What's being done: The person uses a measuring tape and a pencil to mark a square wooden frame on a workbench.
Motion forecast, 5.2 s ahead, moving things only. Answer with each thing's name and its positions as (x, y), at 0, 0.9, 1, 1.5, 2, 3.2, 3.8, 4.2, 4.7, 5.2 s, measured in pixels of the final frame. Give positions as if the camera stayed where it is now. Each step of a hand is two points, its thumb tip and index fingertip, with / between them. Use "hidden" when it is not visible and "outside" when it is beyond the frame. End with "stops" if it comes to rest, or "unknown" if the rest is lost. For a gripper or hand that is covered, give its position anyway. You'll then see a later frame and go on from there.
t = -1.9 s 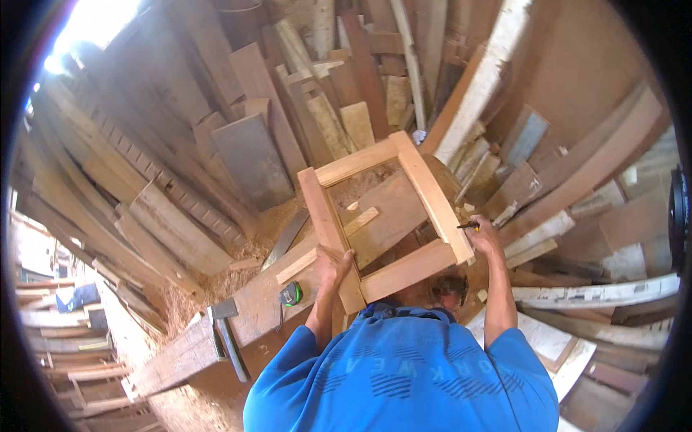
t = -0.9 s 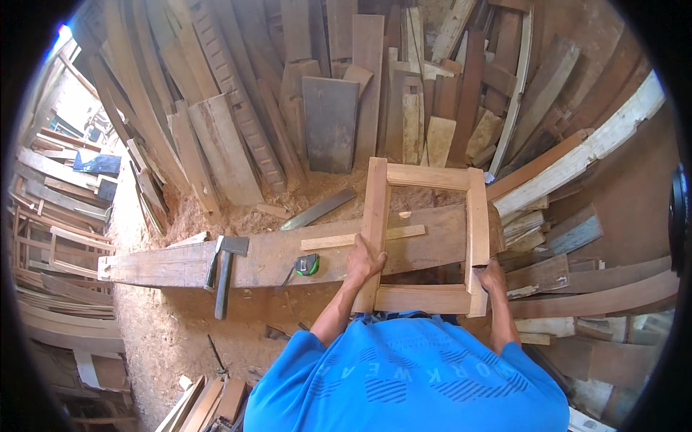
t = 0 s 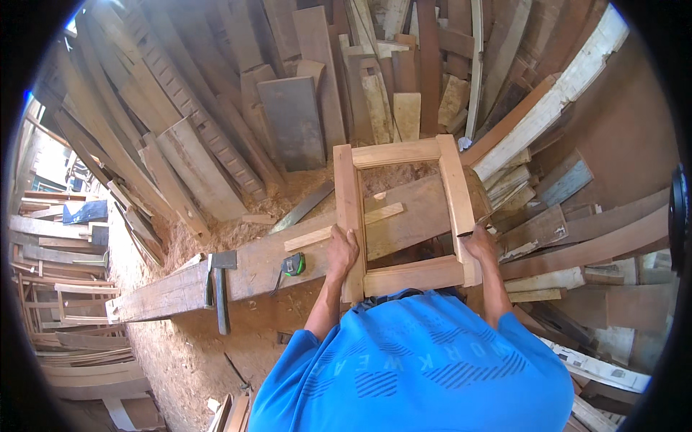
black pencil: (466, 233) (465, 235) (465, 235) (466, 237) (479, 225) (455, 159) (456, 158) (467, 157) stops
left hand: (351, 231)/(336, 227) (351, 232)/(334, 226) (352, 232)/(335, 226) (352, 233)/(335, 229) (350, 227)/(330, 217) (347, 173)/(342, 170) (349, 166)/(348, 162) stops
right hand: (463, 238)/(472, 232) (464, 237)/(475, 232) (464, 238)/(475, 231) (463, 238)/(473, 232) (473, 229)/(482, 219) (457, 167)/(453, 158) (458, 165)/(453, 158) (466, 164)/(461, 152) stops

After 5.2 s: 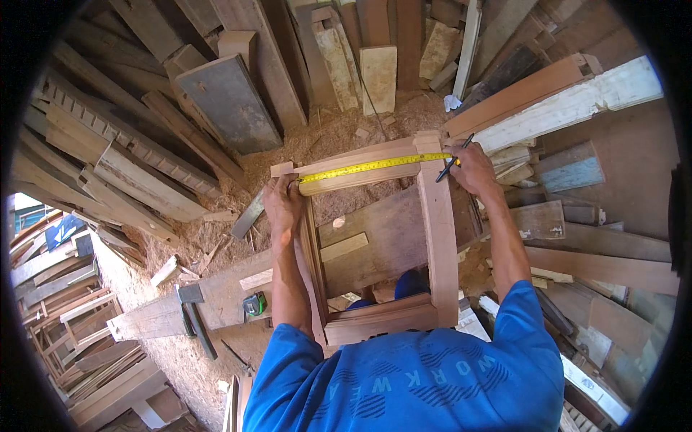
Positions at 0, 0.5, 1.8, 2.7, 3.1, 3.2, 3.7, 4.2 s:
yellow tape measure: (456, 161) (458, 163) (440, 168) (443, 168) (446, 168) (447, 168) (429, 173) (425, 174)
black pencil: (454, 158) (456, 159) (437, 164) (439, 164) (443, 164) (443, 164) (426, 169) (422, 170)
right hand: (454, 168)/(449, 151) (454, 170)/(447, 151) (435, 171)/(429, 153) (440, 172)/(433, 155) (445, 173)/(438, 156) (445, 173)/(438, 156) (428, 180)/(421, 160) (424, 178)/(416, 160)

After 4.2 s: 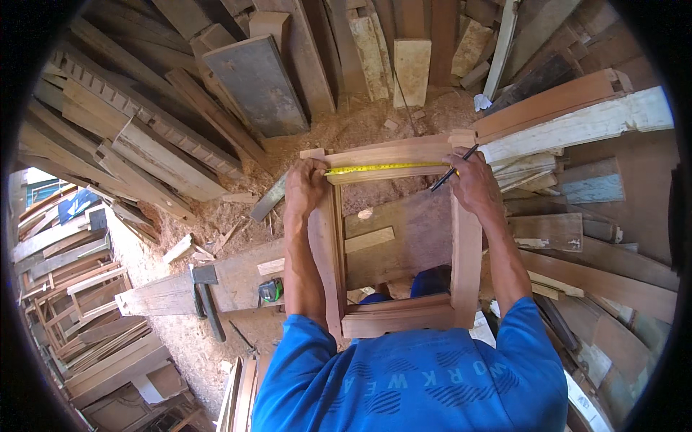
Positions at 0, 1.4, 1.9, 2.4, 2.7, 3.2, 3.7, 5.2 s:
yellow tape measure: (456, 173) (492, 160) (490, 162) (493, 164) (491, 161) (488, 161) (434, 208) (410, 241)
black pencil: (453, 168) (489, 158) (487, 159) (490, 160) (488, 159) (487, 159) (432, 209) (452, 172)
left hand: (319, 171)/(320, 169) (297, 170)/(295, 170) (296, 168)/(296, 169) (297, 163)/(297, 169) (297, 164)/(299, 169) (299, 164)/(301, 170) (325, 190)/(326, 184) (327, 162)/(298, 152)
right hand: (455, 176)/(449, 157) (487, 165)/(483, 148) (486, 168)/(482, 152) (489, 168)/(484, 153) (485, 165)/(480, 150) (486, 165)/(482, 151) (431, 215)/(426, 197) (439, 155)/(438, 148)

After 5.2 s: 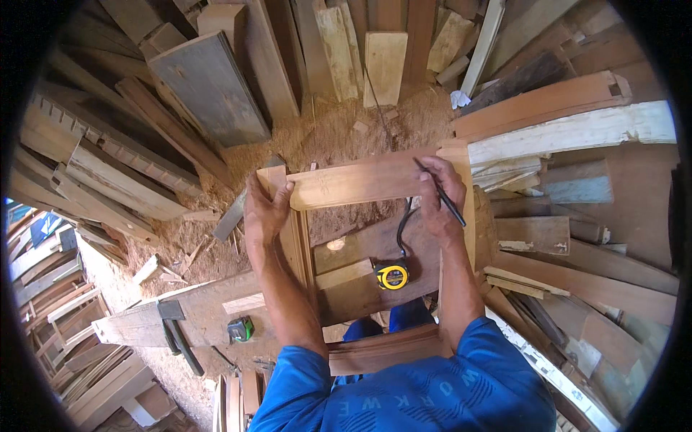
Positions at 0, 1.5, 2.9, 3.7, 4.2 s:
yellow tape measure: (393, 276) (479, 206) (473, 185) stops
black pencil: (440, 192) (484, 209) (479, 188) stops
left hand: (289, 183)/(255, 171) (245, 219)/(239, 214) (273, 199)/(270, 196) stops
right hand: (425, 172)/(423, 163) (474, 216)/(466, 192) (475, 192)/(468, 174) (469, 191)/(465, 172) (469, 190)/(463, 173)

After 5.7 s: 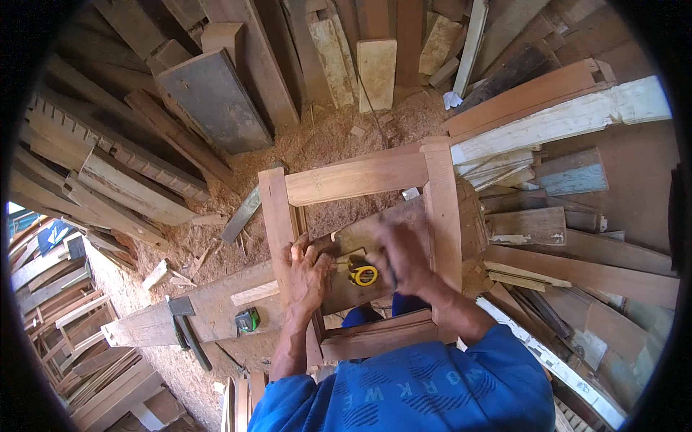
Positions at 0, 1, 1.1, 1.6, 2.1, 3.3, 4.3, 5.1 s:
black pencil: (389, 265) (438, 168) (441, 168) (443, 166) (440, 208) (427, 200) (442, 179) (443, 179)
right hand: (371, 254)/(374, 227) (417, 166)/(416, 164) (419, 163)/(418, 161) (422, 162)/(422, 161) (424, 186)/(423, 175) (416, 191)/(422, 173) (426, 171)/(426, 170) (429, 170)/(428, 167)

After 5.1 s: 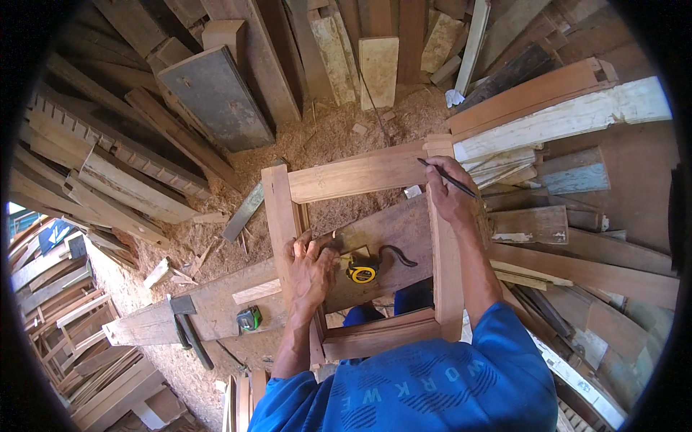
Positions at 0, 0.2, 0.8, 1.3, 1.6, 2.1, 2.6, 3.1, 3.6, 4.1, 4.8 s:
yellow tape measure: (362, 272) (362, 272) (362, 272) (362, 272) (362, 272) (362, 272) (355, 270) (376, 223) (395, 213) (385, 219) (375, 269)
black pencil: (447, 177) (450, 179) (451, 175) (449, 177) (449, 177) (451, 178) (363, 269) (383, 217) (402, 208) (393, 212) (381, 266)
left hand: (335, 260)/(332, 253) (336, 259)/(332, 253) (334, 259)/(331, 254) (334, 259)/(332, 251) (332, 260)/(333, 250) (334, 260)/(334, 253) (336, 261)/(334, 250) (265, 220)/(255, 217) (279, 209)/(269, 207) (271, 208)/(268, 202) (304, 202)/(264, 183)
right hand: (432, 168)/(432, 164) (432, 171)/(432, 169) (436, 165)/(435, 162) (433, 165)/(435, 162) (435, 165)/(436, 162) (435, 165)/(435, 158) (359, 282)/(356, 249) (380, 233)/(372, 197) (397, 222)/(391, 185) (388, 224)/(383, 191) (377, 276)/(376, 249)

